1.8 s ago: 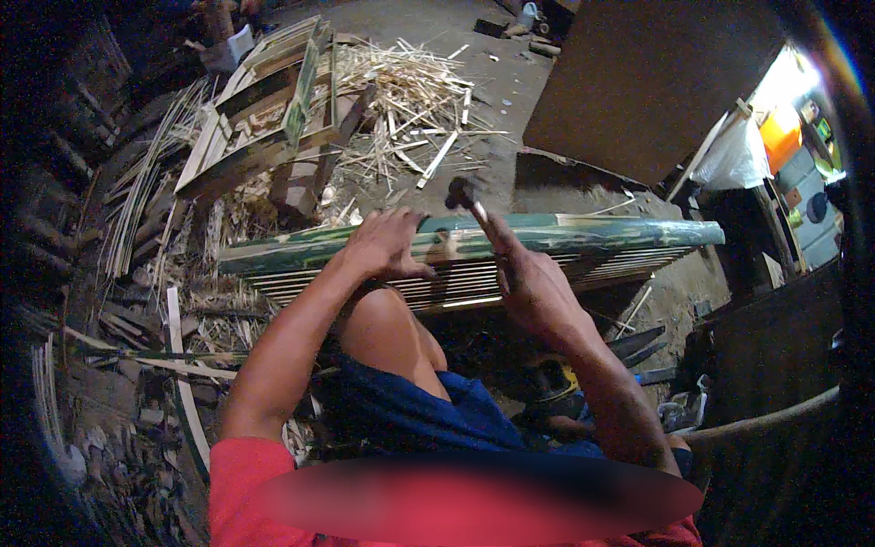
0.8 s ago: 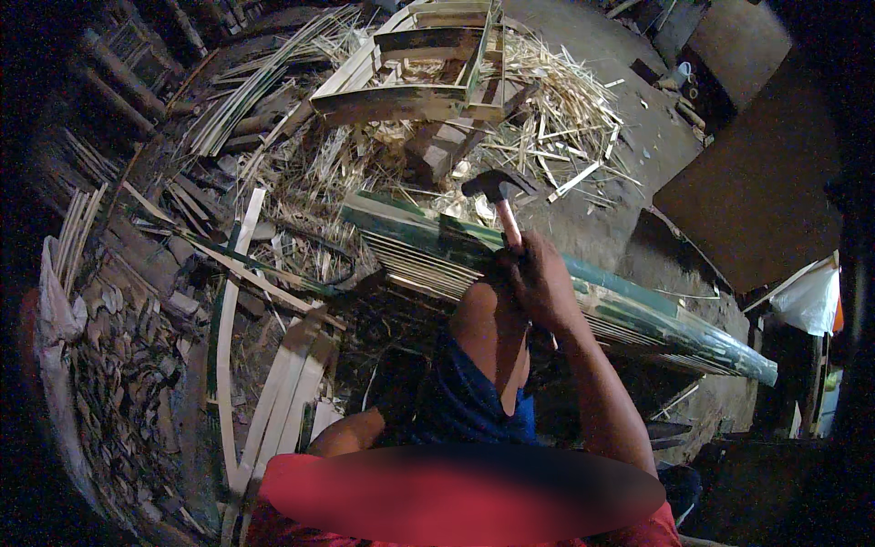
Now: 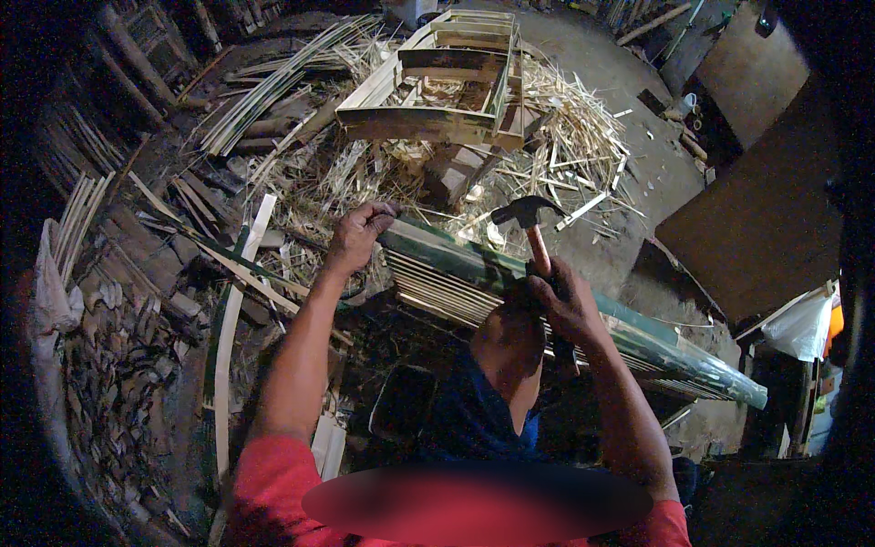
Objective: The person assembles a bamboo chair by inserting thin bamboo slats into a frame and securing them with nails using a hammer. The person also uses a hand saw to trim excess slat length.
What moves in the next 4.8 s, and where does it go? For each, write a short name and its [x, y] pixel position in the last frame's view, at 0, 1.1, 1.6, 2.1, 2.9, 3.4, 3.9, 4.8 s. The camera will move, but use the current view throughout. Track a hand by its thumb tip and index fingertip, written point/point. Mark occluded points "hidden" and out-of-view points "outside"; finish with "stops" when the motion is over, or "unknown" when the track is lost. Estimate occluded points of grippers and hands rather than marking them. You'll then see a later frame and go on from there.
claw hammer: [539, 252] [401, 217] [511, 203] [470, 224] [431, 236] [414, 223] [468, 219] [419, 218]
slatted bamboo panel: [574, 315] [557, 315] [551, 300] [555, 311] [562, 316] [566, 312] stops
left hand: [388, 215]/[390, 210] [385, 228]/[386, 221] [409, 253]/[407, 226] [439, 265]/[451, 250] [443, 269]/[448, 256] [442, 267]/[446, 254] stops
right hand: [536, 279]/[540, 268] [447, 290]/[414, 218] [532, 266]/[518, 197] [501, 287]/[481, 219] [458, 291]/[418, 225] [458, 284]/[422, 218] [474, 275]/[450, 211] [461, 277]/[432, 227]

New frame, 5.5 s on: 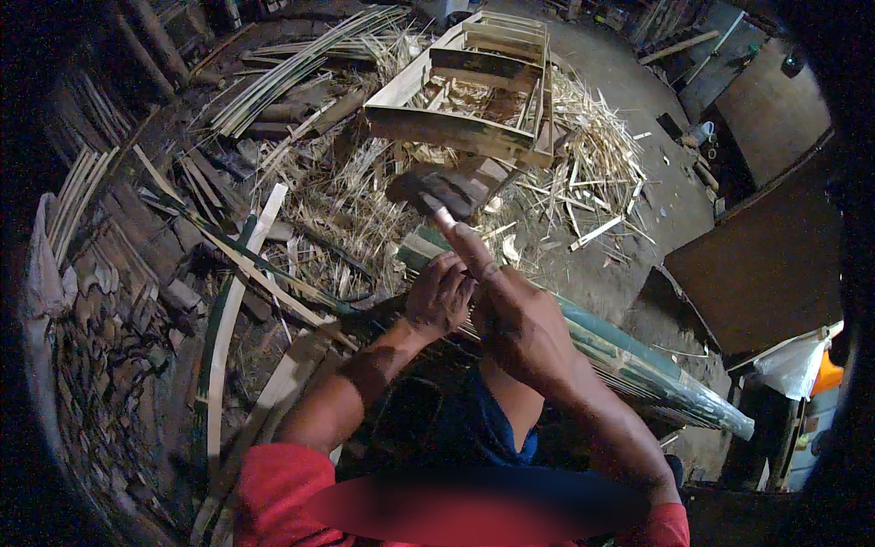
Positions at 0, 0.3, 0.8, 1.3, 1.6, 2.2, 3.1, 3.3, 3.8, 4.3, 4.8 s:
claw hammer: [454, 232] [509, 259] [531, 294] [536, 293] [538, 294] [536, 294] [534, 296] [518, 308] [450, 348] [432, 364] [442, 358]
slatted bamboo panel: [581, 342] [587, 341] [565, 330] stops
bamboo slat with dark green back: hidden [305, 422] [305, 422] [283, 444] stops
small metal nail: hidden hidden hidden hidden hidden hidden hidden [401, 385] [415, 398] [403, 402] [390, 398]
left hand: [465, 289]/[466, 269] [465, 277]/[480, 262] [338, 389]/[330, 368] [310, 414]/[294, 393] [309, 407]/[298, 392] [436, 403]/[435, 398] [420, 393]/[419, 391] [401, 381]/[406, 381] [419, 404]/[422, 396] [411, 403]/[401, 393] [381, 399]/[385, 391]
right hand: [484, 302]/[463, 238] [520, 307]/[522, 258] [544, 319]/[545, 285] [544, 316]/[543, 282] [545, 319]/[545, 282] [549, 317]/[545, 282] [534, 337]/[542, 315] [510, 354]/[516, 334] [437, 394]/[443, 378] [424, 404]/[429, 392] [429, 397]/[429, 390]

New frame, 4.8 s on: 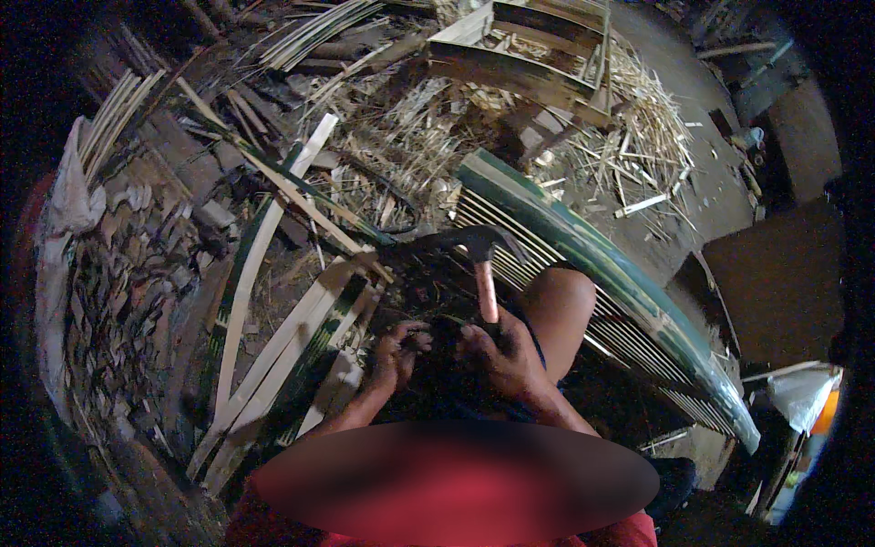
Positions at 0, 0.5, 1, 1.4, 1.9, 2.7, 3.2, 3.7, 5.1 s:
claw hammer: [487, 290] [476, 297] [471, 297] [471, 273] [504, 287] [569, 212] [556, 211] [552, 201] [757, 276]
long wide bamboo strip, green on one side: [256, 253] [256, 253] [256, 253] [256, 253] [245, 260] [285, 287] [314, 256] [256, 339] [643, 203]
left hand: [411, 335]/[416, 328] [315, 363]/[308, 351] [332, 353]/[323, 346] [325, 349]/[316, 340] [271, 286]/[264, 281] [296, 293]/[288, 286] [305, 257]/[302, 247] [238, 334]/[229, 322] [691, 261]/[698, 257]
right hand: [467, 330]/[468, 324] [465, 337]/[464, 324] [461, 335]/[462, 331] [459, 316]/[463, 311] [522, 297]/[528, 281] [566, 239]/[573, 224] [560, 236]/[565, 218] [546, 235]/[558, 222] [737, 300]/[734, 322]

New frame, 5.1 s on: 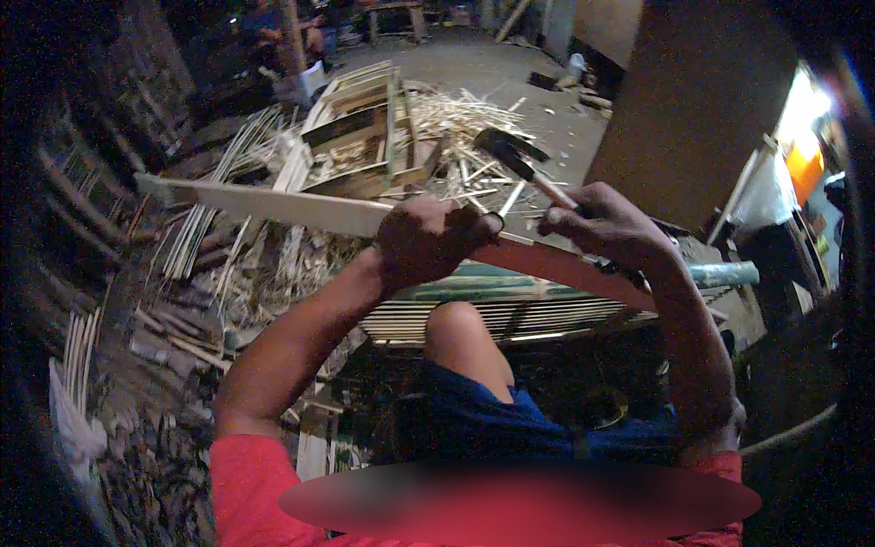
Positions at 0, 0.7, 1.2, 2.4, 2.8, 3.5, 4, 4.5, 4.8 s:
claw hammer: [550, 189] [624, 210] [617, 213] hidden hidden hidden hidden hidden hidden
slatted bamboo panel: [533, 298] [536, 313] [522, 338] [756, 31] hidden hidden hidden hidden hidden
long wide bamboo strip, green on one side: [424, 228] [631, 197] [564, 125] hidden hidden hidden hidden hidden hidden
left hand: [477, 235]/[478, 229] [359, 250]/[354, 242] [275, 261]/[287, 261] unknown
right hand: [542, 223]/[568, 236] [631, 235]/[636, 237] [634, 231]/[624, 218] unknown

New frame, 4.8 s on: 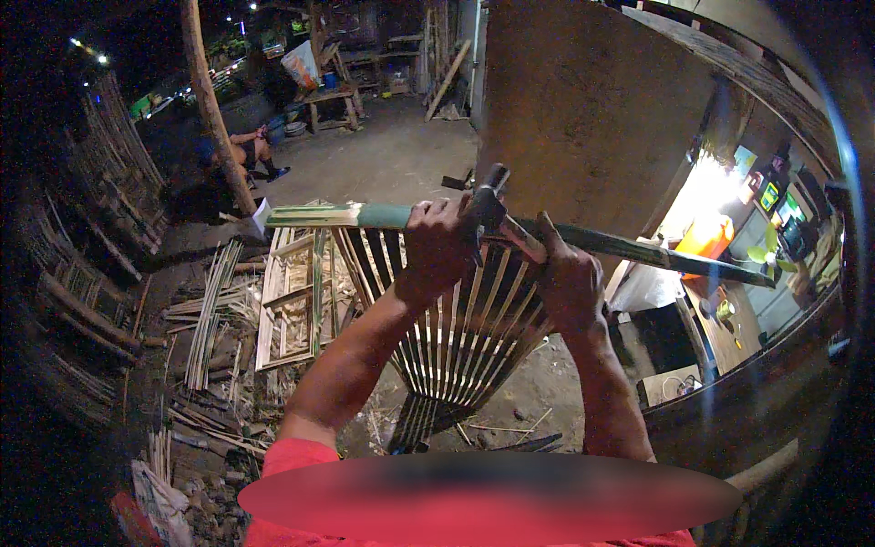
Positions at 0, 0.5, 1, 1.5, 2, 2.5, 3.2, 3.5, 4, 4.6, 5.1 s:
claw hammer: [520, 238] [526, 240] [436, 230] [484, 219] [452, 201] [455, 227] [493, 220] [504, 225] [435, 245] [416, 241] [414, 242]
slatted bamboo panel: [448, 315] [446, 304] [443, 302] [428, 300] [436, 294] [428, 300] [411, 289] stops
long wide bamboo strip, green on one side: [520, 228] [517, 228] [485, 221] [495, 208] [487, 194] [513, 214] [507, 199] [514, 200] [511, 204] [498, 197] [502, 200]
left hand: [470, 230]/[467, 210] [304, 226]/[322, 216] [340, 215]/[351, 220] [322, 224]/[319, 220] [321, 218]/[318, 221] [308, 227]/[308, 219] [307, 208]/[319, 216] [320, 208]/[330, 214] [319, 214]/[334, 213] [327, 213]/[333, 216] [326, 186]/[329, 176]
right hand: [534, 262]/[550, 215] [541, 254]/[554, 226] [449, 241]/[466, 216] [486, 237]/[503, 214] [482, 213]/[491, 195] [477, 230]/[472, 204] [516, 212]/[502, 195] [528, 212]/[514, 193] [448, 229]/[421, 196] [440, 218]/[426, 194] [441, 227]/[431, 198]

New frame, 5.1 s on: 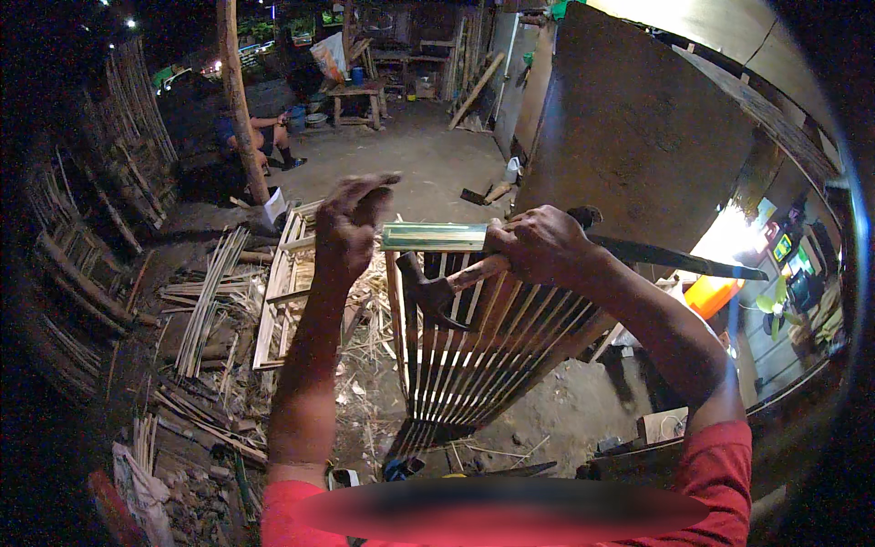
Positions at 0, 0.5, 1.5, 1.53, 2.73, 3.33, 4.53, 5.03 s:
claw hammer: [473, 275] [471, 276] [517, 204] [518, 203] [616, 201] [615, 240] [557, 198] [526, 157]
slatted bamboo panel: [468, 331] [469, 329] [473, 329] [472, 329] [497, 324] [494, 331] [470, 324] [466, 321]
long wide bamboo strip, green on one side: [574, 243] [584, 243] [596, 249] [597, 248] [618, 244] [621, 256] [592, 250] [589, 245]
left hand: [385, 198]/[388, 186] [430, 217]/[427, 219] [436, 219]/[431, 224] [437, 221]/[432, 224] [414, 213]/[417, 215] [406, 213]/[421, 210] [414, 211]/[424, 208] [412, 208]/[424, 197]
right hand: [504, 263]/[498, 230] [500, 255]/[497, 230] [532, 214]/[521, 194] [533, 216]/[518, 184] [618, 254]/[623, 231] [618, 272]/[628, 260] [572, 224]/[561, 166] [522, 212]/[506, 155]

